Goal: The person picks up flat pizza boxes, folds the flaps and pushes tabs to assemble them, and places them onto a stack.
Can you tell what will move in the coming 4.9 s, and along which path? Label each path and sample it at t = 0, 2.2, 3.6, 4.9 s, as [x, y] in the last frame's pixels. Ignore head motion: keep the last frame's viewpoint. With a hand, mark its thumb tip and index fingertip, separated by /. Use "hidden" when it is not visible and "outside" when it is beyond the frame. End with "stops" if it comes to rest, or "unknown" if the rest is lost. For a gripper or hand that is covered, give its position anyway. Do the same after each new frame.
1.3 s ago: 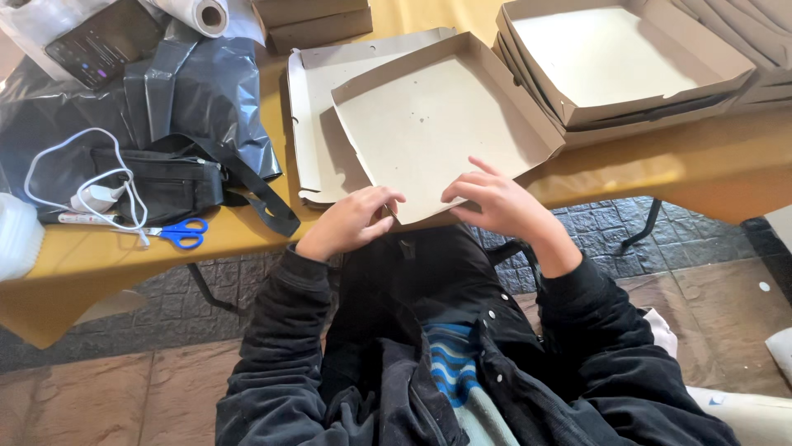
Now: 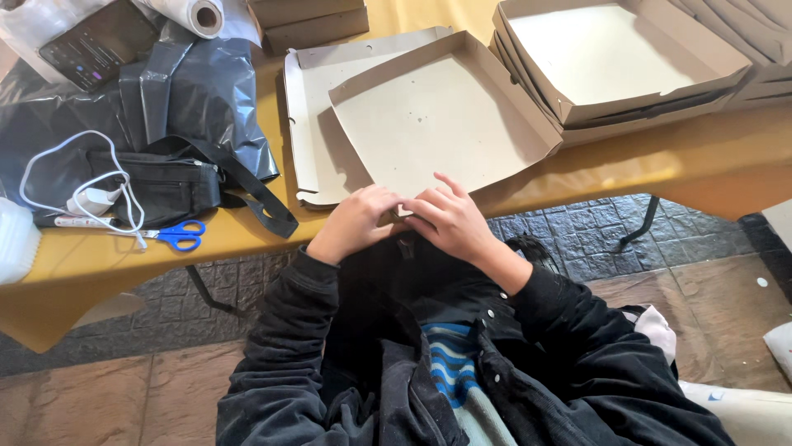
brown cardboard pizza box tray: [439, 125] [659, 7] [622, 37] [619, 49]
left hand: [408, 228]/[407, 207] [590, 94]/[591, 96] [574, 117]/[566, 112] [491, 127]/[487, 116]
right hand: [404, 218]/[403, 206] outside [741, 67]/[733, 64] [392, 244]/[365, 248]

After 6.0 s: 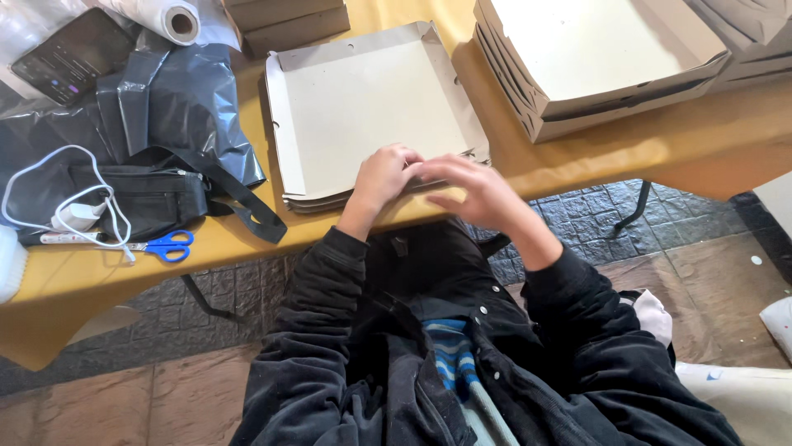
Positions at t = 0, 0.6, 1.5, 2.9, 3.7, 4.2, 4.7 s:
brown cardboard pizza box tray: [371, 114] [373, 106] [377, 97] [372, 110] [373, 97] [387, 142] [376, 136]
left hand: [425, 167]/[425, 166] [426, 153]/[423, 151] [442, 139]/[438, 138] [422, 170]/[423, 161] [330, 197]/[337, 190] [343, 235]/[353, 238] [376, 232]/[392, 228]
right hand: [425, 201]/[417, 176] [485, 134]/[489, 119] [497, 124]/[496, 114] [478, 130]/[489, 122] [485, 108]/[482, 99] [505, 129]/[502, 118] [486, 134]/[495, 113]

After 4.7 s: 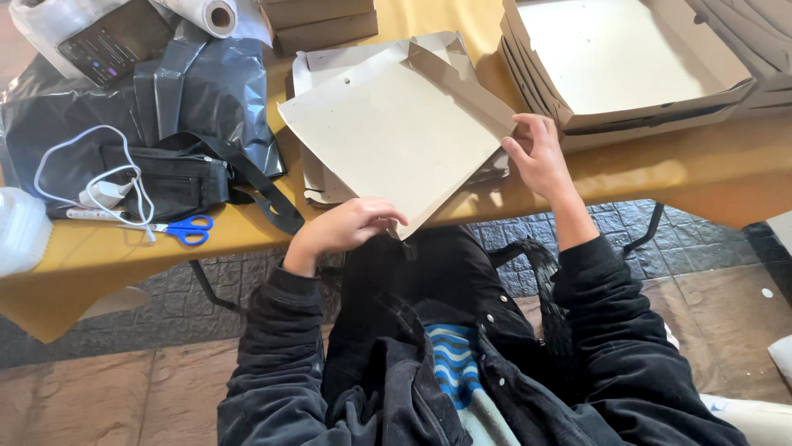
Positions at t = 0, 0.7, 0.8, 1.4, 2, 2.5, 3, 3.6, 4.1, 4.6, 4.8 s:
brown cardboard pizza box tray: [398, 134] [396, 120] [396, 119] [395, 120] [405, 130] [427, 130] [437, 127] [435, 133] [435, 134] [429, 140] [421, 144]
left hand: [391, 228]/[407, 224] [411, 211]/[426, 198] [411, 212]/[425, 198] [412, 224]/[435, 199] [351, 193]/[357, 189] [332, 198]/[340, 197] [398, 225]/[395, 227] [399, 238]/[429, 193] [400, 238]/[431, 193] [377, 221]/[388, 211] [361, 209]/[366, 206]
right hand: [506, 140]/[516, 121] [430, 217]/[420, 204] [425, 219]/[417, 207] [417, 220]/[415, 209] [434, 231]/[440, 213] [504, 207]/[495, 196] [500, 191]/[489, 177] [412, 238]/[403, 227] [403, 234]/[403, 223] [403, 256]/[400, 223] [408, 253]/[407, 231]

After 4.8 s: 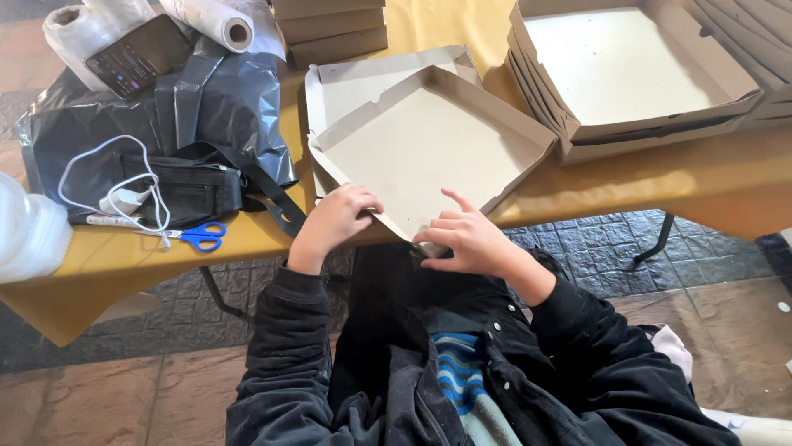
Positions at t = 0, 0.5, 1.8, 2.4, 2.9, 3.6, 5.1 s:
brown cardboard pizza box tray: [431, 155] [424, 147] [438, 140] [440, 142] [438, 140] [439, 140] [533, 74]
left hand: [371, 218]/[376, 216] [354, 205]/[361, 205] [424, 242]/[418, 231] [432, 248]/[430, 221] [430, 244]/[427, 220] [430, 240]/[427, 224] [485, 179]/[481, 166]
right hand: [418, 262]/[416, 240] [479, 242]/[466, 231] [455, 221]/[450, 209] [431, 242]/[419, 236] [428, 239]/[421, 233] [425, 235]/[422, 228] [567, 145]/[570, 142]

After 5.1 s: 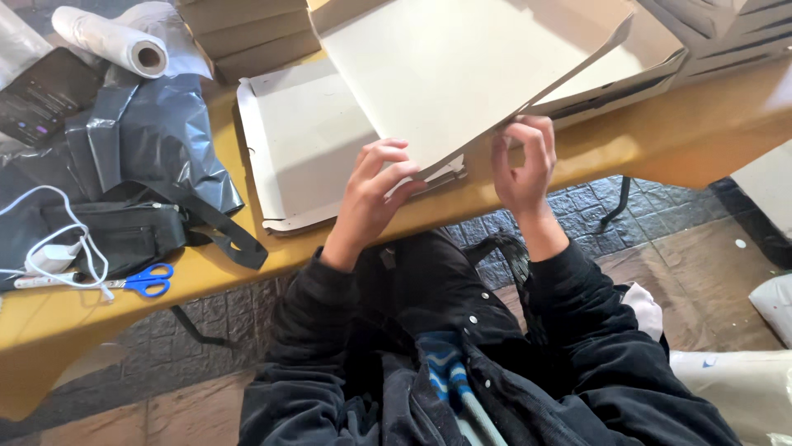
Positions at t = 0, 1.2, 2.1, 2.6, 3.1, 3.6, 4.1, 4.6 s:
brown cardboard pizza box tray: [464, 62] [555, 31] [552, 31] [545, 35] stops
left hand: [425, 181]/[417, 169] [541, 104]/[544, 89] [534, 100]/[534, 83] [496, 133]/[502, 91] [366, 172]/[365, 147] [136, 116]/[123, 95] [101, 81]/[79, 75] [76, 95]/[51, 104]
right hand: [501, 134]/[503, 131] [566, 105]/[576, 91] [561, 101]/[571, 90] [531, 112]/[536, 102] [386, 185]/[380, 174] [293, 198]/[283, 185] [273, 188]/[266, 176] [275, 188]/[268, 177]

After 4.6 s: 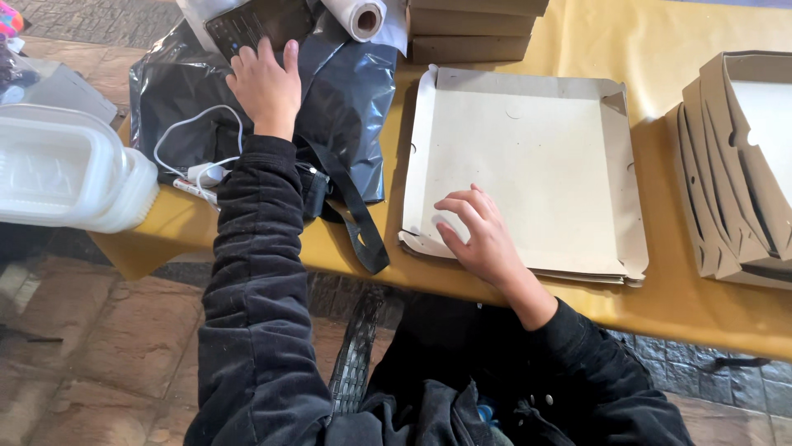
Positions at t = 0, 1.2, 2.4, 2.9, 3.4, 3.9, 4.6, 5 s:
left hand: [293, 42]/[267, 41] [448, 266]/[449, 259] [446, 242]/[452, 239] [445, 251]/[445, 249] [449, 251]/[449, 246] [458, 256]/[459, 252] [439, 271]/[441, 263] [457, 283]/[458, 282]
right hand: [440, 222]/[438, 208] [521, 277]/[520, 258] [644, 262]/[641, 254] [640, 287]/[643, 258] [636, 262]/[646, 253] [640, 263]/[651, 254] [643, 254]/[648, 243] [644, 259]/[665, 239]

